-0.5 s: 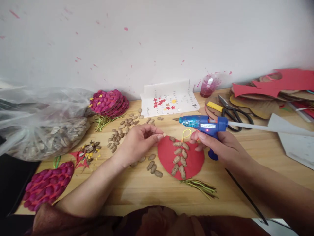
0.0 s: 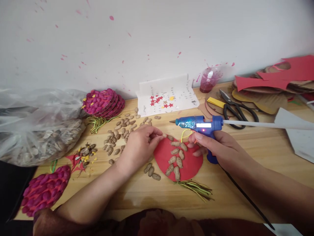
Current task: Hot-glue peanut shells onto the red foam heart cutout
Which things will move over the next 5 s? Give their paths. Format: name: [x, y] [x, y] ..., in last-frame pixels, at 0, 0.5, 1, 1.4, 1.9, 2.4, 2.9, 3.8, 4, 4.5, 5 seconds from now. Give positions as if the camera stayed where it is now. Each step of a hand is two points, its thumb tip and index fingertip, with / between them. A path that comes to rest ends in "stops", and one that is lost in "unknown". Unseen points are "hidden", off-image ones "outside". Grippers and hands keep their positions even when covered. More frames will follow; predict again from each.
left hand: [163, 137]/[163, 137] [162, 137]/[164, 137] [160, 137]/[162, 137] [160, 137]/[162, 137] [160, 137]/[162, 137] [160, 137]/[163, 137] [156, 138]/[161, 135] [155, 146]/[169, 136] [157, 147]/[168, 136] [157, 146]/[168, 136] [156, 146]/[168, 139]

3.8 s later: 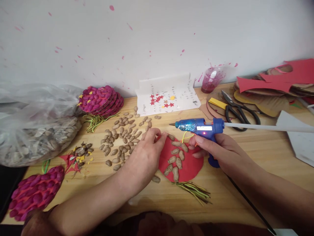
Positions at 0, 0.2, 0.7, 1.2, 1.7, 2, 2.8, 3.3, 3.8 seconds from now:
blue hot glue gun: [203, 128] [203, 128] [203, 128] [203, 129] [202, 128] [202, 128] [208, 121] [210, 120] [211, 120]
peanut shell: [165, 134] [165, 134] hidden hidden hidden hidden [176, 132] stops
left hand: [155, 147]/[170, 137] [157, 148]/[169, 137] [157, 147]/[169, 137] [156, 147]/[168, 140] [157, 146]/[168, 138] [157, 146]/[168, 137] [156, 151]/[160, 126] [139, 137]/[143, 139] [132, 127]/[126, 134]
right hand: [192, 135]/[189, 144] [193, 135]/[189, 144] [192, 137]/[189, 145] [193, 136]/[190, 143] [193, 138]/[189, 145] [193, 137]/[190, 143] [197, 129]/[195, 134] stops

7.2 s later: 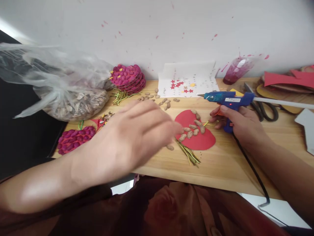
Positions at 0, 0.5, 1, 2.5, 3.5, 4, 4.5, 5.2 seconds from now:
blue hot glue gun: [231, 100] [230, 101] [229, 101] [230, 100] [230, 101] [233, 100] [237, 99] [236, 99]
left hand: [164, 131]/[165, 133] [170, 148]/[173, 147] [162, 141]/[167, 141] [169, 136]/[177, 127] [173, 112]/[180, 108] [153, 100]/[158, 97] [150, 99]/[160, 90] [156, 93]/[153, 83]

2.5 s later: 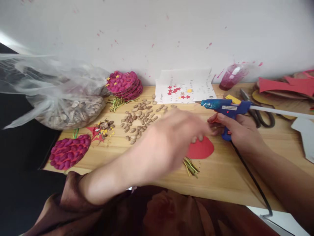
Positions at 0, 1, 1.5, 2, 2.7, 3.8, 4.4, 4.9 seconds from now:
blue hot glue gun: [228, 108] [228, 109] [231, 108] [234, 107] stops
left hand: [167, 147]/[174, 136] [170, 120]/[177, 115] [150, 107]/[155, 105] [147, 106]/[156, 97] [153, 102]/[150, 91] [153, 100]/[151, 90] [155, 102]/[153, 94] [154, 102]/[152, 94]

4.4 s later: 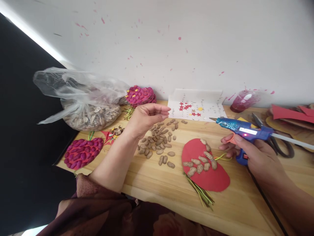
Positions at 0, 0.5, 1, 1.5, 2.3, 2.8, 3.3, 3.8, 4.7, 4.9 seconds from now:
left hand: [169, 118]/[168, 110] [169, 117]/[168, 110] [168, 117]/[167, 111] [166, 118]/[167, 111] [167, 111]/[167, 110] [162, 113]/[164, 108] [165, 118]/[165, 118] [166, 118]/[171, 118] [164, 116]/[166, 117] [164, 119]/[165, 121]

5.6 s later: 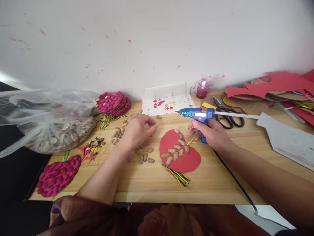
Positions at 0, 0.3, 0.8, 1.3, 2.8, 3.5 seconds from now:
left hand: [155, 126]/[154, 126] [171, 132]/[168, 134] [172, 132]/[168, 131] [162, 126]/[163, 129] [164, 126]/[167, 124] [165, 127]/[169, 126]

